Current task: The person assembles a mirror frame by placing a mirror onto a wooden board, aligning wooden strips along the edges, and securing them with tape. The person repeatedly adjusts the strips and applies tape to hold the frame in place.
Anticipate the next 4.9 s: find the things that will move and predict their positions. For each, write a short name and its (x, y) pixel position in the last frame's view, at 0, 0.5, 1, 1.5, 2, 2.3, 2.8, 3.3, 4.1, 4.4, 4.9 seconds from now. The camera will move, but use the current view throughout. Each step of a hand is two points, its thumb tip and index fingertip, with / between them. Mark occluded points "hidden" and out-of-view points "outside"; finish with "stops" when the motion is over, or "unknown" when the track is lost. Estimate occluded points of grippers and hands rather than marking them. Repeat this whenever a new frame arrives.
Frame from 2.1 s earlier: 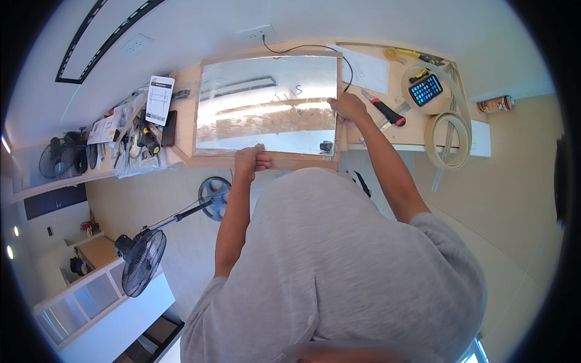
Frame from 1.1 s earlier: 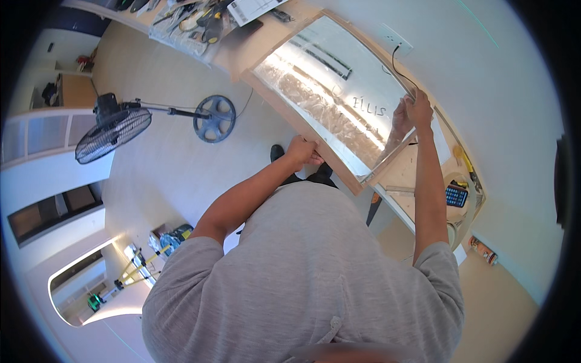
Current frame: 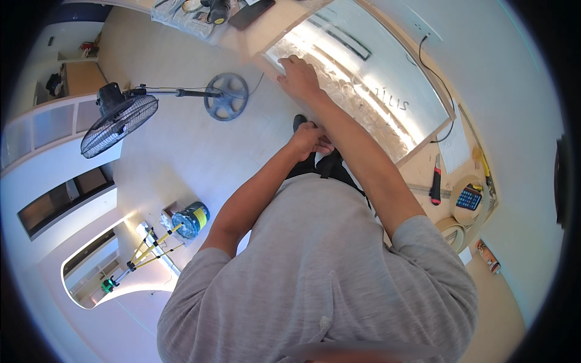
wood-framed mirror panel: (365, 80) (352, 80) (354, 80) (363, 89) (363, 87) (360, 83) (356, 80) (345, 75) (355, 78) (363, 79) (363, 82)
left hand: (328, 127)/(328, 133) (334, 131)/(337, 137) (329, 133)/(329, 136) (339, 150)/(333, 152) (343, 152)/(339, 152) (345, 150)/(343, 150) (347, 151)/(344, 154) (334, 135)/(334, 141) (309, 139)/(309, 142) (261, 46)/(260, 48) (267, 41)/(266, 37)
right hand: (280, 75)/(280, 65) (415, 106)/(417, 99) (434, 92)/(434, 82) (433, 83)/(428, 75) (432, 84)/(427, 75) (433, 80)/(431, 74) (435, 83)/(434, 77) (392, 28)/(394, 21) (385, 60)/(390, 46) (419, 155)/(426, 151) (399, 151)/(409, 144)

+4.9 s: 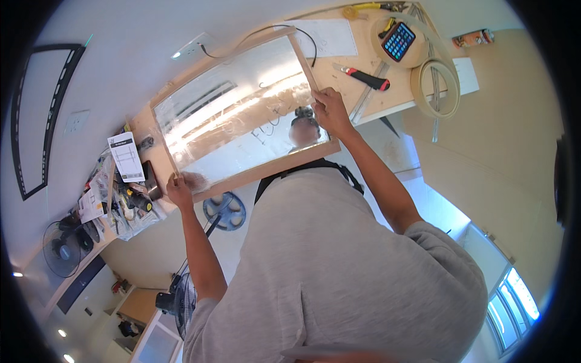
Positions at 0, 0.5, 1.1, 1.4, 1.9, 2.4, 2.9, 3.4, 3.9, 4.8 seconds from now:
wood-framed mirror panel: (241, 113) (236, 111) (242, 112) (246, 106) (248, 99) (253, 100) (254, 100) (254, 98) (258, 106) (260, 105)
left hand: (180, 177)/(177, 175) (178, 180)/(175, 175) (191, 174)/(189, 169) (197, 171)/(194, 170) (201, 169)/(191, 165) (204, 171)/(193, 165) (206, 172)/(198, 164) (203, 170)/(196, 163) (206, 198)/(193, 190) (209, 197)/(199, 187)
right hand: (315, 106)/(313, 93) (309, 110)/(305, 93) (320, 105)/(319, 84) (325, 92)/(324, 74) (324, 86)/(323, 85) (332, 88)/(330, 79) (333, 95)/(335, 75) (333, 90)/(335, 75) (339, 85)/(341, 69) (341, 83)/(339, 69)

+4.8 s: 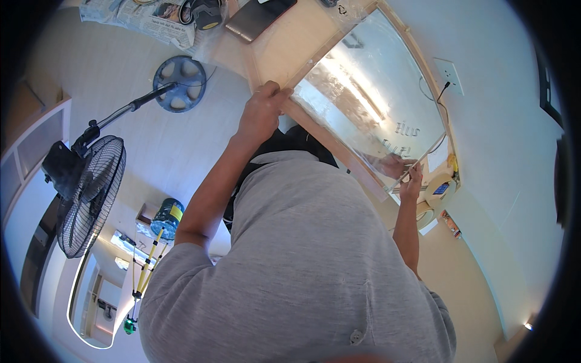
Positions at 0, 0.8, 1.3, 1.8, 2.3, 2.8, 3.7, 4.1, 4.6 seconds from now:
right hand: (410, 170)/(414, 160) (411, 170)/(415, 162) (410, 170)/(415, 162) (410, 174)/(411, 165) (407, 174)/(410, 164) (405, 172)/(410, 164) (411, 174)/(412, 171) stops

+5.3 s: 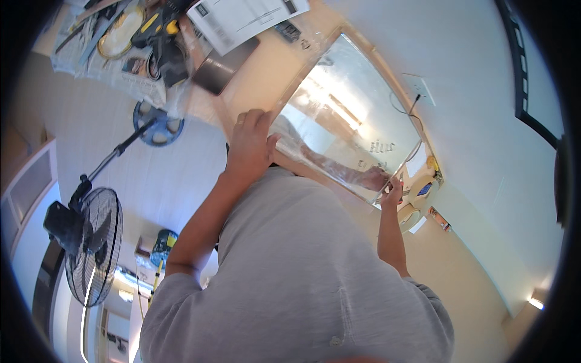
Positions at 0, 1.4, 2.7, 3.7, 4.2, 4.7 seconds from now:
left hand: (275, 138)/(273, 113) (313, 71)/(325, 62) (311, 70)/(323, 60) (317, 69)/(323, 55) (313, 58)/(318, 48) (259, 161)/(269, 136)

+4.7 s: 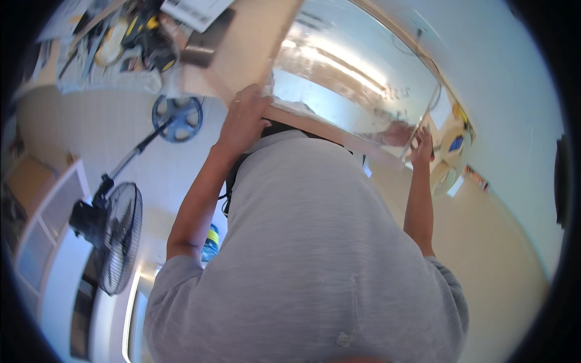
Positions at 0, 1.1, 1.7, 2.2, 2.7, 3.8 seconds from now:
wood-framed mirror panel: (352, 74) (362, 86) (361, 82) (359, 78) (359, 81) (365, 77)
left hand: (266, 126)/(270, 98) (235, 101)/(230, 80) (230, 94)/(224, 77) (246, 104)/(240, 86) (233, 104)/(239, 83) (215, 91)/(217, 64)
right hand: (420, 132)/(422, 126) (381, 159)/(396, 154) (385, 159)/(397, 154) (386, 160)/(397, 155) (383, 160)/(395, 155) (382, 156)/(395, 151)

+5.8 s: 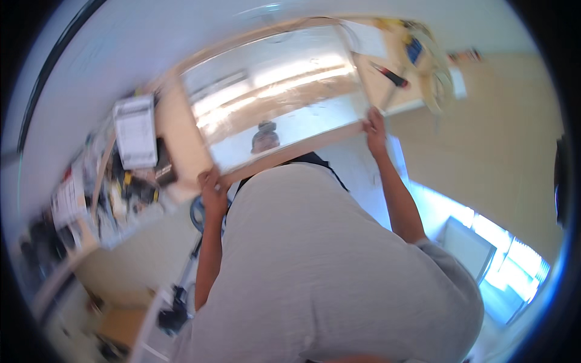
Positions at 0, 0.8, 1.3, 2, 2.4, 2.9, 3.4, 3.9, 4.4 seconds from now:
wood-framed mirror panel: (271, 95) (277, 89) (283, 88) (287, 88) (287, 88) (286, 92) (282, 95) stops
left hand: (226, 184)/(216, 166) (195, 183)/(186, 176) (201, 165)/(195, 171) (212, 162)/(200, 168) (210, 162)/(198, 168) (212, 172)/(197, 169) (272, 159)/(266, 144) (281, 165)/(278, 144) (277, 164)/(273, 146)
right hand: (365, 119)/(371, 108) (355, 121)/(366, 111) (354, 123)/(362, 113) (355, 123)/(362, 114) (355, 123)/(364, 113) (358, 123)/(371, 110) stops

